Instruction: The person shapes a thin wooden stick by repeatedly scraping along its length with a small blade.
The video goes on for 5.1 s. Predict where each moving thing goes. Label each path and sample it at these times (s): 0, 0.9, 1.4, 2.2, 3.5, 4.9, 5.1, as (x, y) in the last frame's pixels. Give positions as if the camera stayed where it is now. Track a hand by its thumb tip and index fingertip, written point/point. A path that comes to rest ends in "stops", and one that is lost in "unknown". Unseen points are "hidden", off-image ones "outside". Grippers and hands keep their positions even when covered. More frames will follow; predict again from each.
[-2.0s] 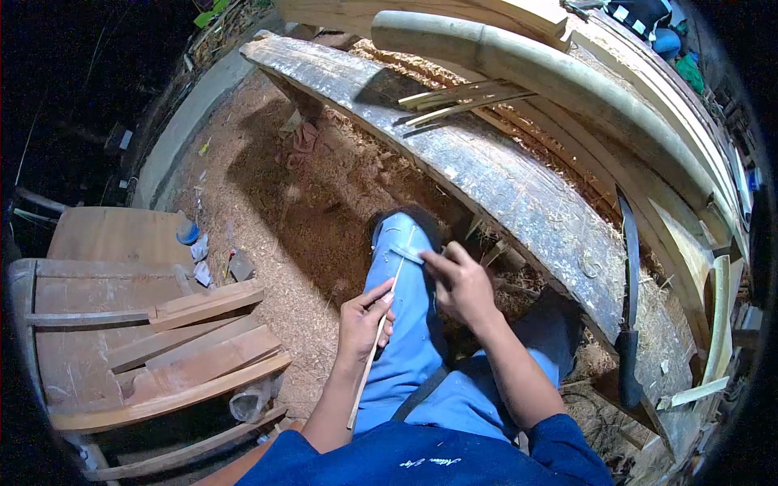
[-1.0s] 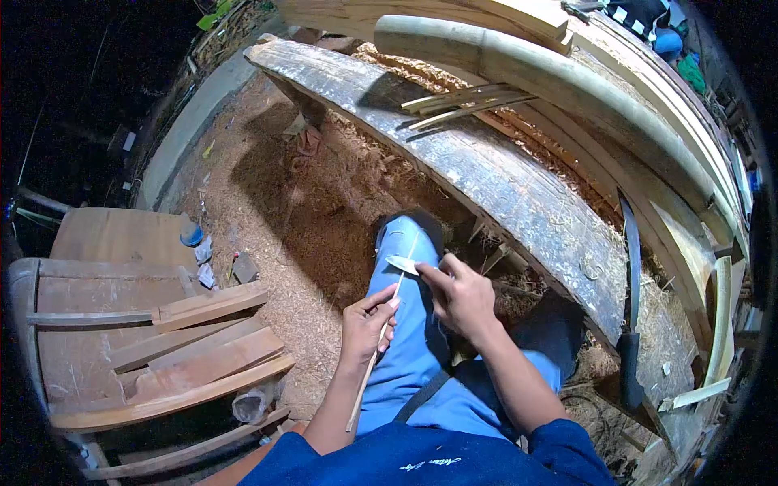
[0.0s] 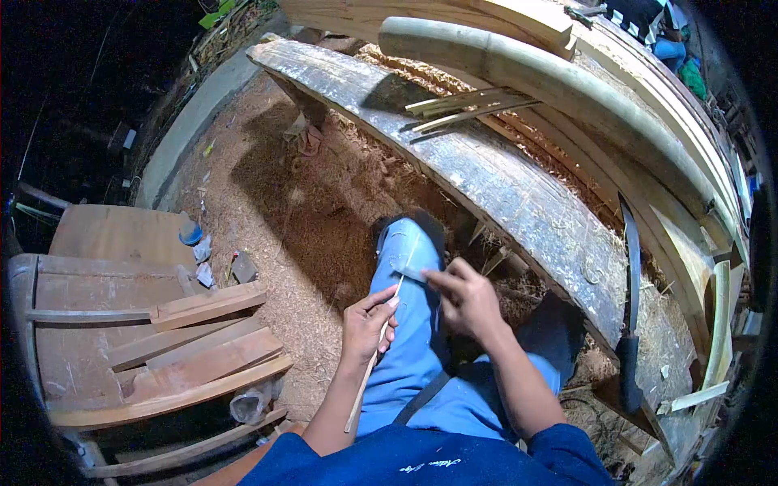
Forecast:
thin wooden stick: (382, 334) (383, 333) (384, 337) hidden (386, 329) (397, 313) (393, 312)
small knife with dark handle: (425, 278) (431, 266) (433, 268) (434, 265) (449, 251) (424, 289) (417, 289)
right hand: (443, 292)/(428, 275) (439, 279)/(432, 263) (440, 271)/(435, 256) (440, 271)/(432, 257) (445, 259)/(453, 267) (426, 298)/(428, 287) (418, 296)/(421, 290)

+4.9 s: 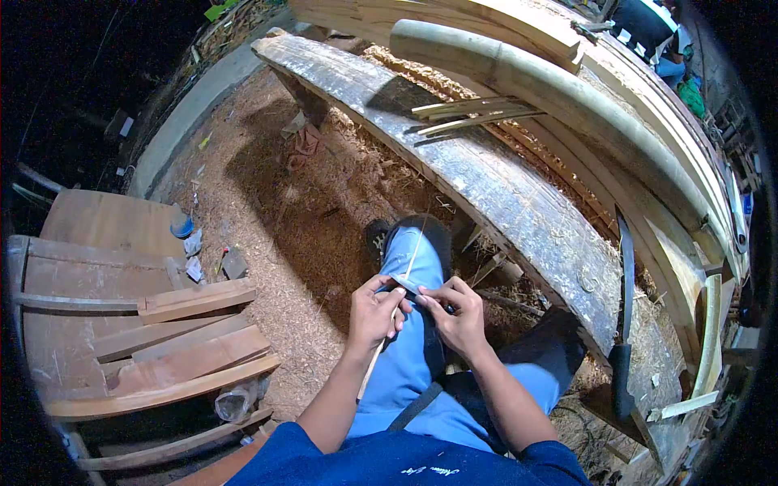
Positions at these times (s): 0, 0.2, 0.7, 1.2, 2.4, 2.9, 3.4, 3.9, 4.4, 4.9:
small knife with dark handle: (422, 292) (415, 291) (419, 291) (420, 277) (427, 280) (429, 266) (433, 265) (440, 258) (422, 290) (420, 288)
left hand: (402, 287)/(403, 285) (396, 288)/(398, 289) (389, 311)/(394, 306) (405, 271)/(408, 271) (402, 279)/(407, 278) (399, 298)/(403, 290) (401, 294)/(405, 284) (403, 298)/(402, 288) (402, 287)/(398, 279) (399, 289)/(398, 282)
right hand: (424, 300)/(426, 290) (415, 299)/(419, 292) (417, 297)/(422, 290) (424, 284)/(426, 276) (426, 283)/(430, 278) (430, 269)/(434, 265) (434, 272)/(437, 267) (441, 265)/(444, 260) (426, 295)/(432, 291) (419, 294)/(429, 292)

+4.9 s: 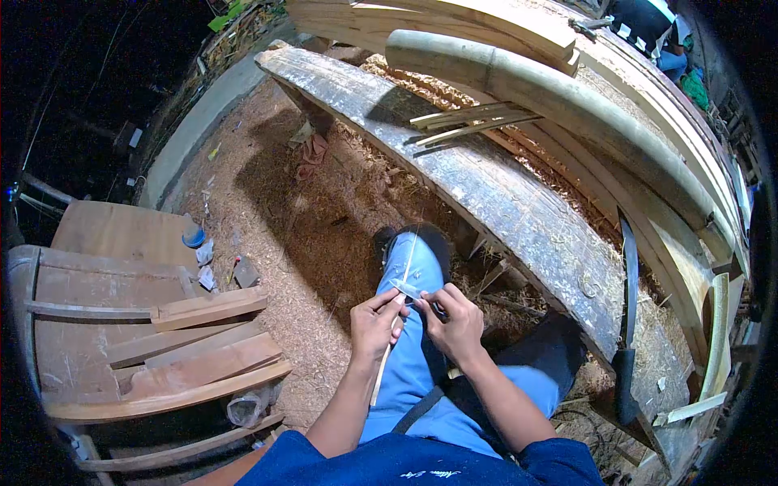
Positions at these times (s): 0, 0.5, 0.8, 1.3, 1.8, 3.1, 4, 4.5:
thin wooden stick: (394, 321) (394, 322) (397, 321) (396, 329) (399, 326) (406, 332) (393, 348) (393, 353)
small knife with dark handle: (422, 296) (419, 303) (426, 290) (430, 289) (432, 289) (436, 286) (427, 287) (442, 266)
left hand: (402, 297)/(401, 290) (400, 296)/(402, 288) (403, 300)/(406, 289) (403, 307)/(405, 295) (403, 305)/(404, 292) (413, 309)/(416, 298) (398, 330)/(401, 317) (395, 346)/(399, 335)
right hand: (421, 302)/(431, 300) (423, 308)/(432, 309) (426, 296)/(436, 296) (429, 286)/(438, 285) (430, 294)/(439, 294) (438, 288)/(446, 289) (432, 292)/(439, 291) (445, 269)/(452, 271)

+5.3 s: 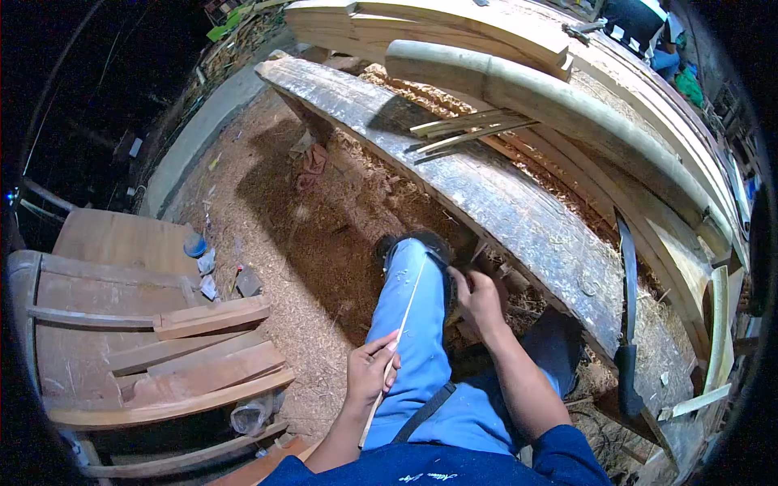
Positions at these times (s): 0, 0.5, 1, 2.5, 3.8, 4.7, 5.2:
thin wooden stick: (391, 357) (391, 355) (392, 354) (393, 354) (382, 331) (395, 329) (398, 326)
small knife with dark handle: (449, 269) (437, 287) (432, 299) (441, 269) (465, 257) (423, 302) (422, 300)
left hand: (394, 344)/(399, 334) (393, 344)/(398, 334) (395, 341)/(398, 327) (395, 344)/(400, 330) (382, 326)/(384, 314) (396, 314)/(395, 302) (401, 298)/(401, 299)
right hand: (454, 274)/(455, 273) (444, 290)/(444, 280) (447, 319)/(433, 299) (457, 296)/(448, 269) (461, 270)/(465, 264) (434, 315)/(426, 301) (437, 314)/(426, 299)

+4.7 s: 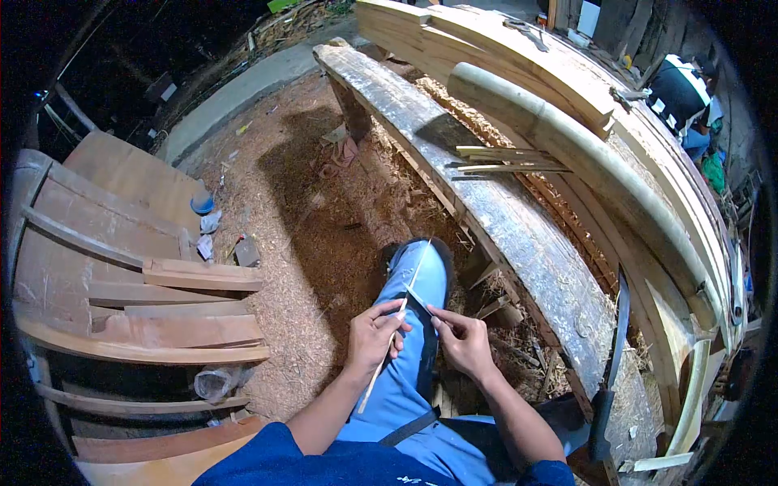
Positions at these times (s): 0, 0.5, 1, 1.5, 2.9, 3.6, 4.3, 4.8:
thin wooden stick: (396, 328) (399, 326) (395, 326) (399, 332) (406, 322) (401, 317) (386, 354) (404, 331)
small knife with dark handle: (429, 309) (430, 306) (424, 313) (439, 293) (445, 295) (439, 299) (466, 297) (441, 303)
left hand: (403, 313)/(401, 303) (410, 300)/(409, 301) (402, 308)/(403, 309) (407, 313)/(409, 308) (419, 300)/(423, 296) (418, 287)/(421, 285) (387, 349)/(394, 344) (415, 315)/(414, 304)
right hand: (437, 323)/(433, 309) (440, 323)/(434, 306) (437, 330)/(424, 308) (447, 307)/(443, 287) (449, 308)/(445, 289) (443, 311)/(440, 292) (462, 303)/(462, 300) (447, 305)/(460, 309)

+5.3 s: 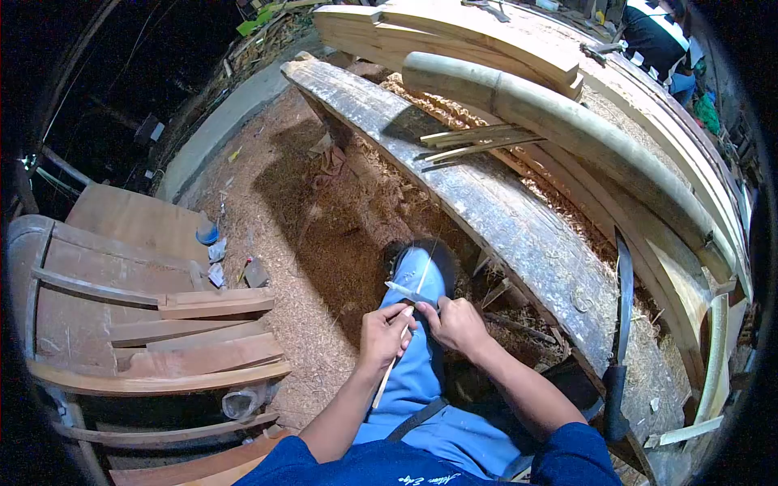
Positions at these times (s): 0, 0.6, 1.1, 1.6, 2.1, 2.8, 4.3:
thin wooden stick: (402, 332) (397, 344) (404, 332) (405, 347) (405, 339) (402, 354) (378, 374)
small knife with dark handle: (424, 300) (425, 301) (421, 303) (438, 289) stops
left hand: (411, 311)/(417, 309) (401, 334)/(407, 324) (411, 308)/(418, 315) (412, 335)/(414, 325) (413, 321)/(415, 311) (407, 350)/(409, 340) (373, 383)/(377, 377)
right hand: (420, 306)/(445, 317) (420, 305)/(445, 312) (419, 309)/(444, 319) (437, 290)/(442, 303) (426, 296)/(436, 310) (435, 290)/(443, 305) (434, 286)/(444, 303)

